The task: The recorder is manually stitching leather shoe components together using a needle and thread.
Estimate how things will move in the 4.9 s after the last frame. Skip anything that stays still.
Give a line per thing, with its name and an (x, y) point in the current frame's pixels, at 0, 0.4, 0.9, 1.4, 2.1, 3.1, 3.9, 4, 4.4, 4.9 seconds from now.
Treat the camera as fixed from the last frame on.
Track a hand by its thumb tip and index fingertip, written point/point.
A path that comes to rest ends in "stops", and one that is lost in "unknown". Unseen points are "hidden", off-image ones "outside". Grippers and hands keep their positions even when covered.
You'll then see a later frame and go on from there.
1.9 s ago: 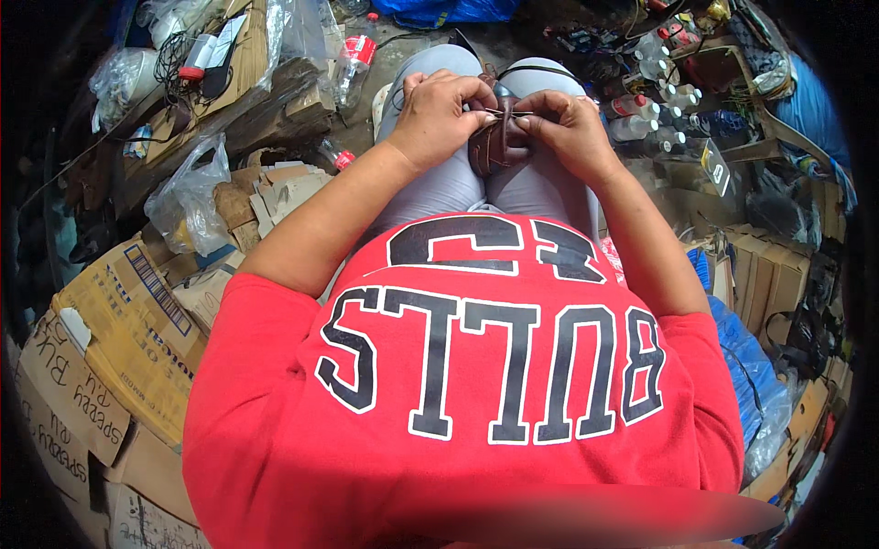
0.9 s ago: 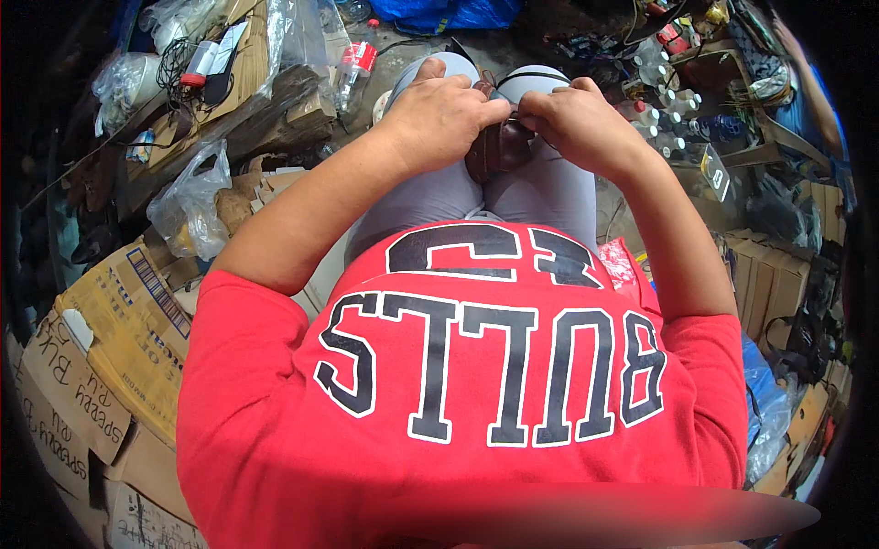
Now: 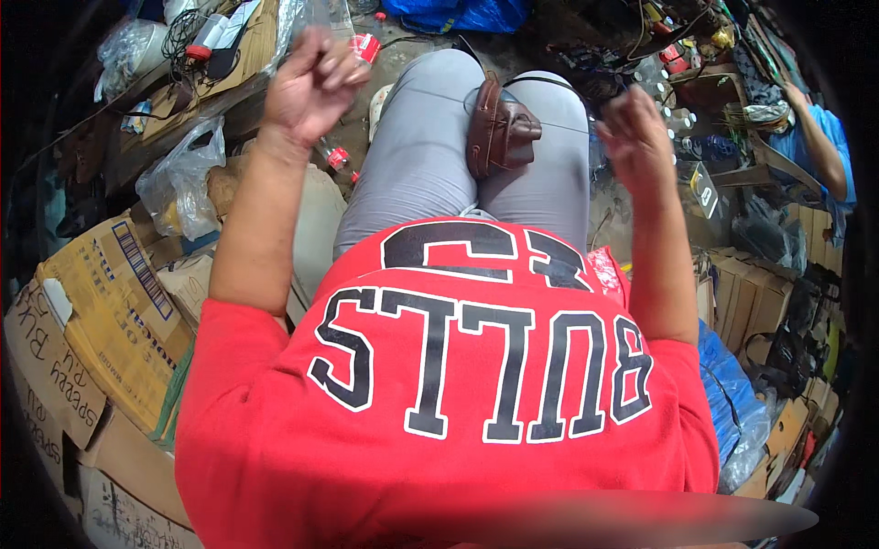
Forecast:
dark sewing thread: (439, 115) (455, 104) (452, 111) (453, 112) hidden hidden hidden hidden hidden hidden
left hand: (300, 30)/(305, 55) (432, 66)/(441, 56) (498, 116)/(511, 93) (499, 117)/(509, 95) (491, 90)/(515, 75) (481, 109)/(494, 107) (484, 113)/(503, 108) (475, 117)/(493, 110) (483, 120)/(494, 107) (495, 113)/(499, 104)
right hand: (651, 101)/(637, 94) (626, 132)/(621, 117) (557, 134)/(551, 124) (552, 132)/(542, 121) (546, 135)/(536, 123) (565, 136)/(532, 117) (547, 137)/(530, 118) (539, 136)/(530, 118) (523, 135)/(524, 121) (532, 124)/(536, 119)

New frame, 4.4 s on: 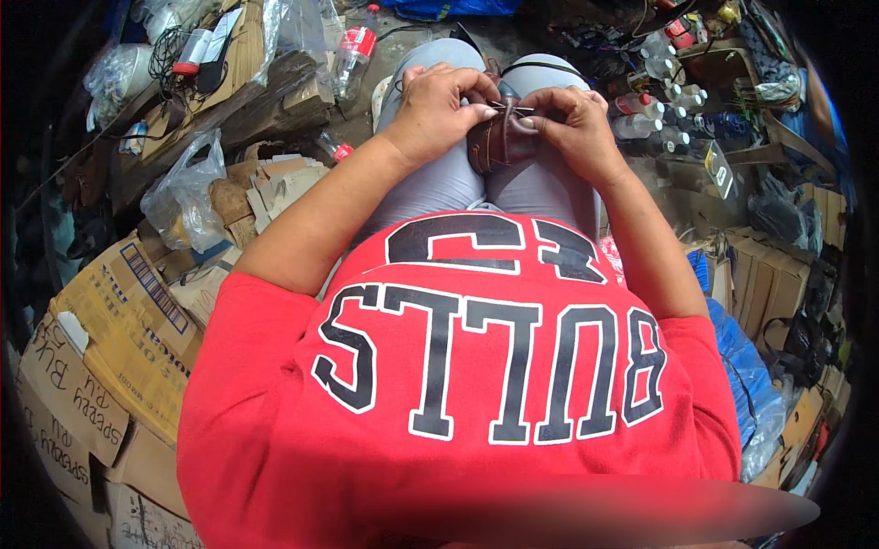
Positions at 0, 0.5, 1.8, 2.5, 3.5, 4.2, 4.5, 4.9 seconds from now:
brown leather shoe upper: (501, 137) (503, 135) (505, 125) (509, 131) (508, 155) stops
sewing needle: (497, 106) hidden hidden hidden (541, 133) (540, 131) stops
dark sewing thread: hidden hidden (452, 71) hidden (459, 125) stops
left hand: (482, 111)/(493, 96) (493, 102)/(496, 92) outside/(316, 2) (486, 95)/(513, 76) (499, 124)/(520, 103) stops
right hand: (526, 122)/(525, 108) (534, 111)/(537, 106) (648, 48)/(632, 49) (538, 114)/(529, 95) (556, 136)/(551, 128) (556, 135)/(551, 127) (553, 130)/(544, 120) (543, 137)/(547, 128)

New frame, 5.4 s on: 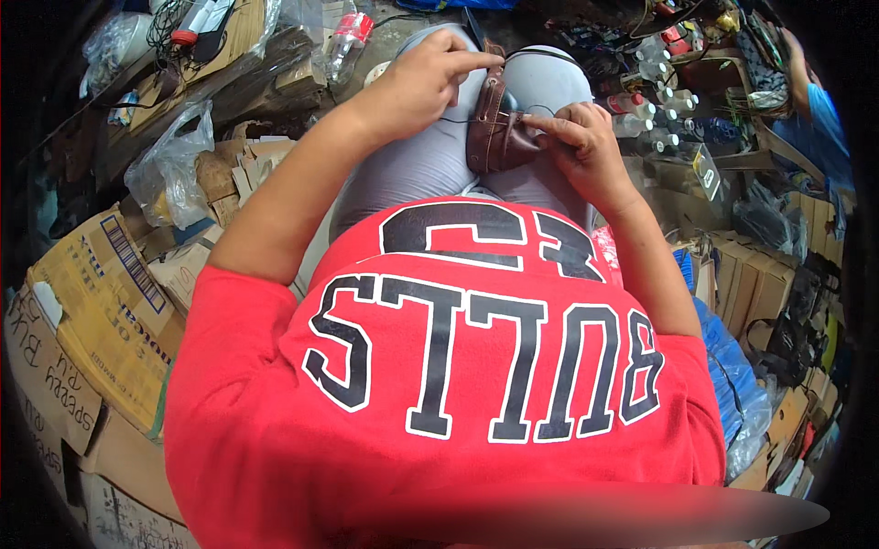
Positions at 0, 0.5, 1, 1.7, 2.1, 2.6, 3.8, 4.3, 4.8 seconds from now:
dark sewing thread: (453, 119) hidden hidden hidden hidden hidden hidden (441, 75) (431, 99)
left hand: (457, 84)/(498, 65) (460, 109)/(480, 103) (469, 113)/(484, 113) (477, 107)/(493, 104) (477, 116)/(488, 106) (470, 121)/(473, 111) (467, 105)/(483, 104) (324, 44)/(334, 46) (251, 70)/(256, 82)
right hand: (549, 139)/(529, 124) (557, 123)/(527, 113) (557, 127)/(526, 114) (549, 124)/(523, 111) (531, 126)/(526, 109) (519, 128)/(523, 115) (536, 115)/(524, 109) (596, 76)/(589, 77) (691, 123)/(688, 125)

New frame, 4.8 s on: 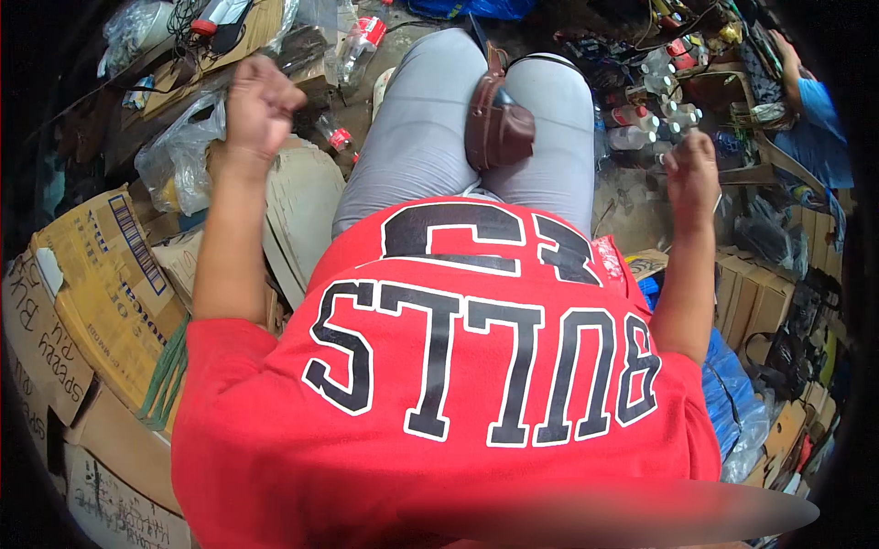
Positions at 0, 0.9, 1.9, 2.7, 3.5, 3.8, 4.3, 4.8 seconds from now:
brown leather shoe upper: (499, 130) (499, 130) (498, 137) hidden (505, 145) (501, 141) (486, 139) (481, 126)
sewing needle: hidden hidden (498, 113) hidden hidden hidden hidden (468, 104)
dark sewing thread: (439, 100) (452, 93) (475, 66) (444, 85) hidden hidden hidden (484, 69)
left hand: (268, 64)/(271, 76) (483, 9)/outside (472, 110)/(487, 105) (526, 154)/(529, 150) (538, 130)/(543, 134) (522, 126)/(532, 125) (497, 128)/(498, 120) (438, 116)/(456, 99)
right hand: (692, 133)/(688, 135) (554, 55)/(569, 22) (528, 147)/(528, 139) (563, 135)/(560, 128) (544, 112)/(524, 111) (526, 131)/(506, 127) (498, 119)/(484, 118) (497, 127)/(501, 118)

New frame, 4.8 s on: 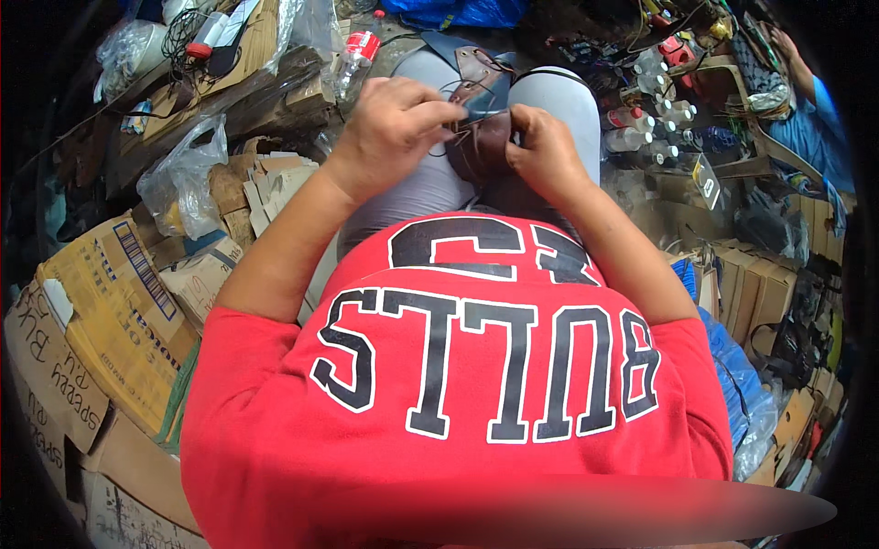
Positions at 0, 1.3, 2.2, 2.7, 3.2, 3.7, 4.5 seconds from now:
dark sewing thread: (483, 85) (480, 93) (475, 83) (470, 109) (466, 133) (445, 124) (432, 104)
left hand: (440, 134)/(458, 117) (438, 128)/(466, 123) (435, 105)/(463, 106) (460, 127)/(478, 110) (437, 145)/(430, 138) (362, 126)/(364, 118) (182, 107)/(199, 98)
right hand: (498, 141)/(502, 131) (514, 154)/(510, 131) (508, 152)/(502, 128) (511, 148)/(505, 127) (531, 152)/(520, 143) (685, 135)/(676, 126) (682, 96)/(674, 97)

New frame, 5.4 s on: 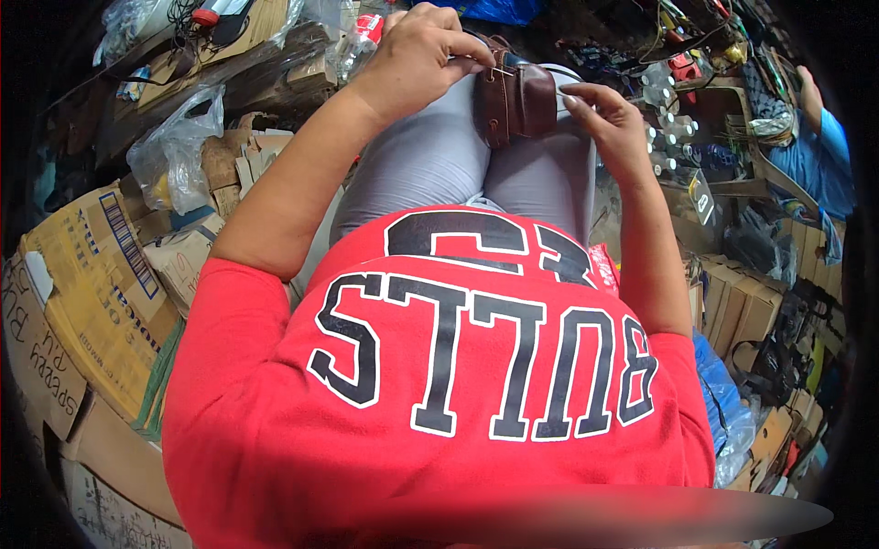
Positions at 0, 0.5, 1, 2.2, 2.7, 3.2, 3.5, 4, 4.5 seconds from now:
brown leather shoe upper: (516, 100) (515, 100) (503, 102) (517, 103) (510, 103) (543, 109) (543, 109) (543, 109) (522, 84)
sewing needle: (560, 93) (555, 96) (550, 98) (708, 102) hidden hidden hidden hidden hidden
dark sewing thread: hidden hidden hidden (563, 96) (577, 104) (582, 127) (587, 110) (579, 99) (570, 88)
left hand: (470, 68)/(478, 60) (487, 68)/(496, 69) (484, 68)/(497, 60) (513, 124)/(512, 60) (567, 86)/(543, 68) (725, 105)/(712, 95) (650, 87)/(629, 96) (683, 25)/(689, 37) unknown
right hand: (567, 103)/(563, 93) (550, 102)/(546, 87) (534, 101)/(532, 81) (727, 105)/(719, 100) (705, 129)/(699, 103) (639, 87)/(626, 66) (711, 117)/(697, 91) (693, 54)/(690, 38) (598, 105)/(581, 105)

